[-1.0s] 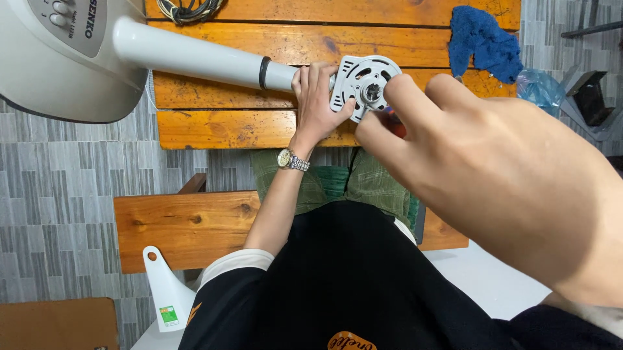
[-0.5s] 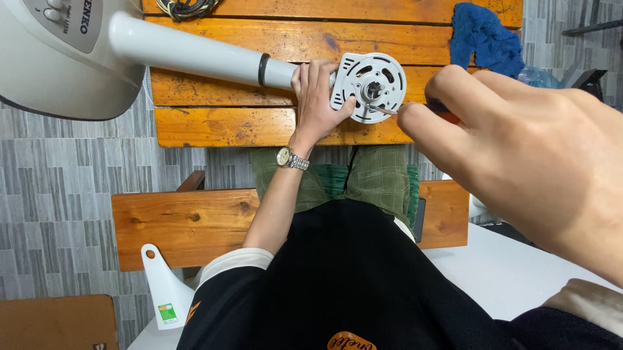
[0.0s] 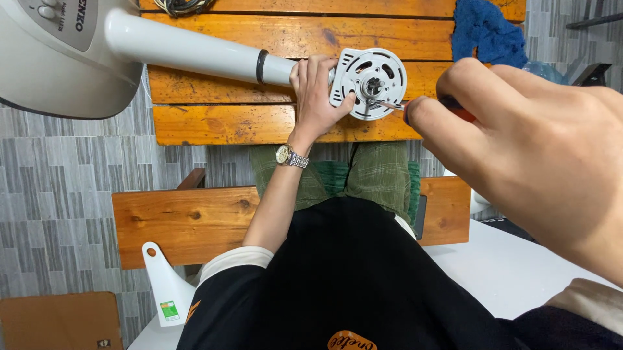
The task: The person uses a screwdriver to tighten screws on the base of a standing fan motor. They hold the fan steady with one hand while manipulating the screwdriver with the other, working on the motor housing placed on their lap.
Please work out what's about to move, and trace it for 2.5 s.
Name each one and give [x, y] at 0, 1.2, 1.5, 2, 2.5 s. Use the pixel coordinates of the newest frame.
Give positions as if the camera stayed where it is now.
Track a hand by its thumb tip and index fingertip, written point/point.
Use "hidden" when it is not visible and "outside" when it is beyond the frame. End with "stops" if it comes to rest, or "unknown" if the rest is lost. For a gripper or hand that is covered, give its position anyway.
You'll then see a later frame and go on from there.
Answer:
screwdriver with red and blue handle: [446, 104] [437, 104] [435, 108] [403, 125] [399, 128]
right hand: [487, 97]/[462, 126] [474, 100]/[455, 125] [470, 104]/[452, 129] [446, 132]/[430, 145] [444, 140]/[423, 149]

